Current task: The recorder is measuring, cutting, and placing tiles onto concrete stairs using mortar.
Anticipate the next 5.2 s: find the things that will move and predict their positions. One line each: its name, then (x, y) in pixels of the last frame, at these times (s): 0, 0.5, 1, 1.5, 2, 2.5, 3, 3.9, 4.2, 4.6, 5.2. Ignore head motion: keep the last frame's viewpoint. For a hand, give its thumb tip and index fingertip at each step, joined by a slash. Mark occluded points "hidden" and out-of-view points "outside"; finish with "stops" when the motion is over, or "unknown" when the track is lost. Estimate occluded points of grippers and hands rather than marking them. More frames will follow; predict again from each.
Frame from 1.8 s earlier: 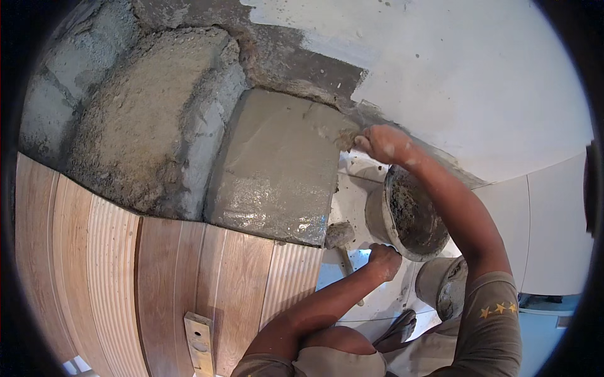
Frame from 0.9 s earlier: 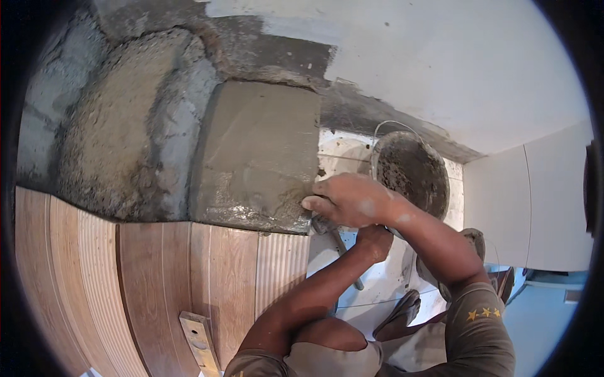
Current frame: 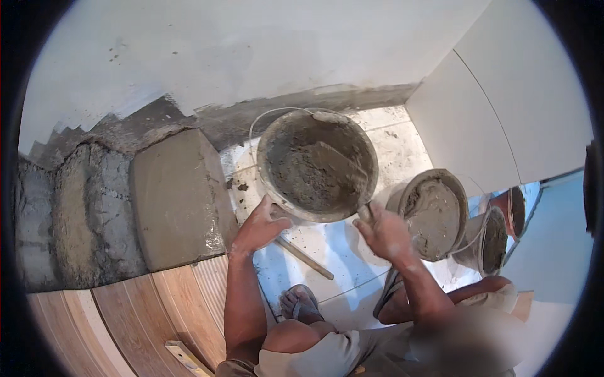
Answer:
wooden-handled trowel: (351, 181) (412, 191) (358, 192) (337, 185) (241, 172) (231, 183) (254, 232) (266, 201) (288, 201) (257, 195) (247, 204)
gray mortar bucket: (317, 165) (318, 164) (325, 167) (353, 140) stops
rubber mallet: (291, 248) (291, 248) (291, 248) (291, 248) (291, 248) (291, 248) (291, 248) (298, 245) (323, 241) stops
left hand: (292, 216)/(282, 190) (305, 206)/(287, 192) (312, 205)/(288, 190) (337, 205)/(330, 183) (189, 241)/(188, 237) (184, 241)/(185, 240) (182, 240)/(183, 239) (182, 238)/(183, 236) (182, 237)/(183, 236) stops
right hand: (360, 220)/(374, 210) (376, 229)/(386, 221) (364, 236)/(375, 233) (325, 243)/(329, 237) (243, 204)/(248, 202) (239, 218)/(244, 217) (274, 273)/(272, 273) (257, 233)/(260, 227) (279, 235)/(282, 231) (254, 220)/(257, 220) (251, 230)/(251, 229)

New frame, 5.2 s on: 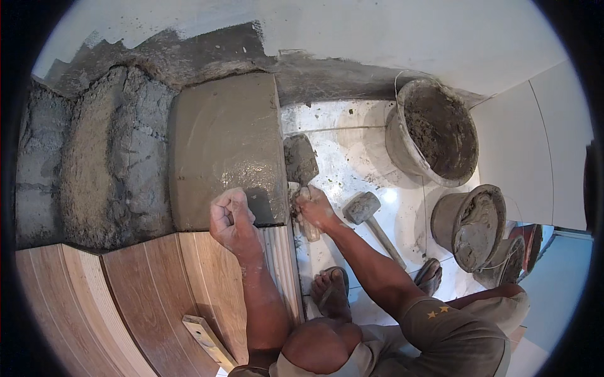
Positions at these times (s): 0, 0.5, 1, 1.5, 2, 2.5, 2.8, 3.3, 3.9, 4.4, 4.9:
wooden-handled trowel: (301, 171) (420, 139) (501, 154) (473, 138) (449, 158) (470, 156) (452, 155) (441, 158) (450, 160) stops
left hand: (237, 193)/(237, 192) (229, 203)/(229, 202) (199, 221)/(213, 211) (261, 204)/(259, 199) (232, 211)/(233, 206) (232, 208)/(233, 206) (251, 200)/(249, 198) (265, 201)/(261, 198) (231, 190)/(230, 190) (343, 159)/(320, 161) (296, 226)/(272, 214)
right hand: (297, 199)/(297, 197) (404, 195)/(402, 182) (461, 188)/(477, 179) (448, 186)/(463, 174) (443, 190)/(453, 178) (469, 194)/(476, 187) (469, 203)/(473, 190) (469, 185)/(470, 167) (500, 228)/(508, 211) (534, 244)/(531, 247) (500, 175)/(498, 173)

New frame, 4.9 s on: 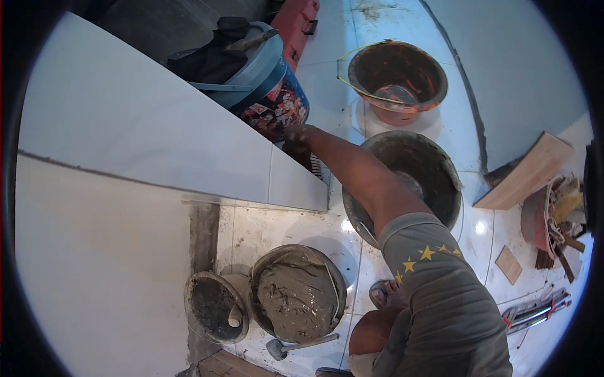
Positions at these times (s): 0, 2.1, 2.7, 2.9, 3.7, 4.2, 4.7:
ridged wood-look tile strip: (315, 165) (324, 341) outside outside outside outside outside
left hand: outside outside/(230, 374) outside outside outside outside outside

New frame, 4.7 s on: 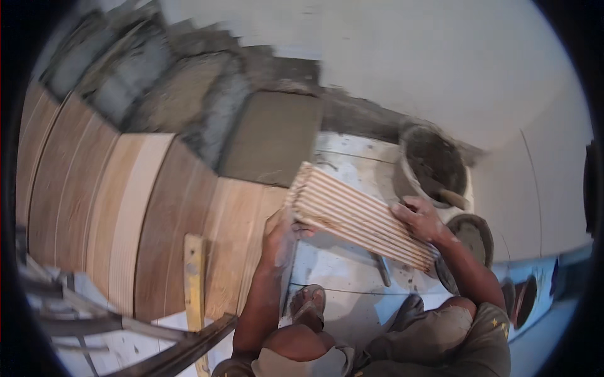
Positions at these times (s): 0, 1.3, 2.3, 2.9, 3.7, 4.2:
ridged wood-look tile strip: (363, 217) (382, 341) (385, 352) stops
red tape measure: hidden hidden outside outside outside (473, 318)
left hand: (280, 213)/(300, 204) (373, 299)/(378, 303) (409, 271)/(394, 275) (390, 277)/(379, 271) (365, 307)/(357, 296) (431, 325)/(446, 291)
right hand: (391, 205)/(401, 221) (400, 350)/(386, 354) outside outside outside (477, 311)/(472, 297)

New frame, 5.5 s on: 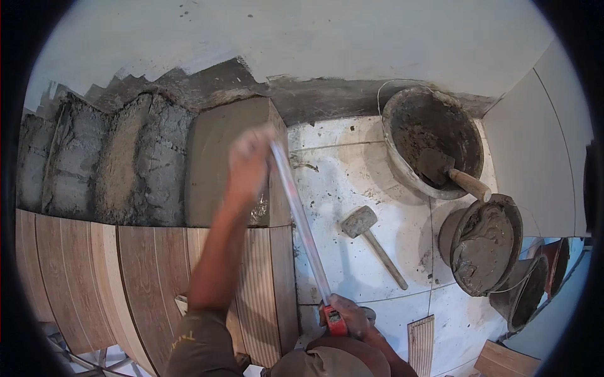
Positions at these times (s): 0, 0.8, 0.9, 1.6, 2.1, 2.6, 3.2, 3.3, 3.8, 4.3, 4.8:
red tape measure: (334, 320) (284, 306) (282, 305) (286, 288) (280, 285) (276, 281) (275, 282) (275, 282) (278, 281) (278, 279) (307, 288)
left hand: (272, 136)/(277, 140) (272, 154)/(264, 148) (272, 157)/(265, 150) (265, 152)/(259, 147) (264, 153)/(260, 150) (264, 152)/(260, 150) (264, 153)/(260, 150) (264, 153)/(260, 150) (264, 153)/(259, 151) (260, 150)/(258, 149) (352, 255)/(369, 235)
right hand: (331, 297)/(321, 307) (287, 283)/(282, 291) (286, 284)/(281, 291) (279, 285)/(280, 293) (275, 284)/(280, 290) (272, 283)/(282, 290) (274, 283)/(281, 290) (274, 284)/(280, 290) (274, 286)/(279, 292) (275, 285)/(284, 291) (343, 270)/(338, 270)

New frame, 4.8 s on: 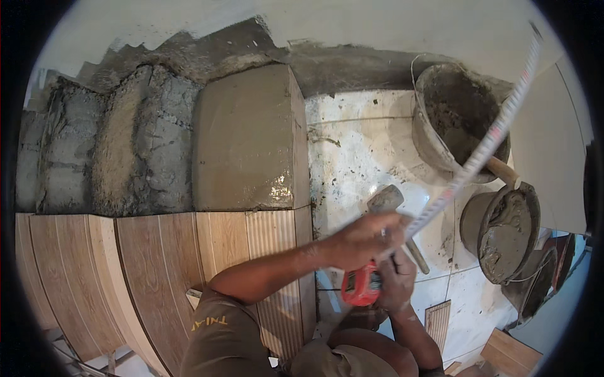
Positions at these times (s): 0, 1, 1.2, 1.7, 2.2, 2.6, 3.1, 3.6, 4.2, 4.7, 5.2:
red tape measure: (361, 284) (425, 322) (427, 330) (409, 326) (390, 306) (290, 268) (270, 281) (260, 289) (272, 281) stops
left hand: (400, 241)/(409, 218) (441, 307)/(435, 308) (446, 317)/(438, 315) (429, 316)/(419, 317) (407, 281)/(405, 278) (272, 231)/(291, 233) (264, 244)/(282, 251) (255, 253)/(270, 265) (256, 240)/(274, 253) (255, 231)/(271, 254) (257, 234)/(272, 250)
right hand: (380, 256)/(372, 255) (422, 341)/(444, 330) (417, 338)/(442, 328) (420, 342)/(442, 333) (438, 338)/(445, 331) (424, 281)/(429, 268) (282, 131)/(290, 147) (258, 153)/(272, 158) (262, 137)/(278, 141) stops

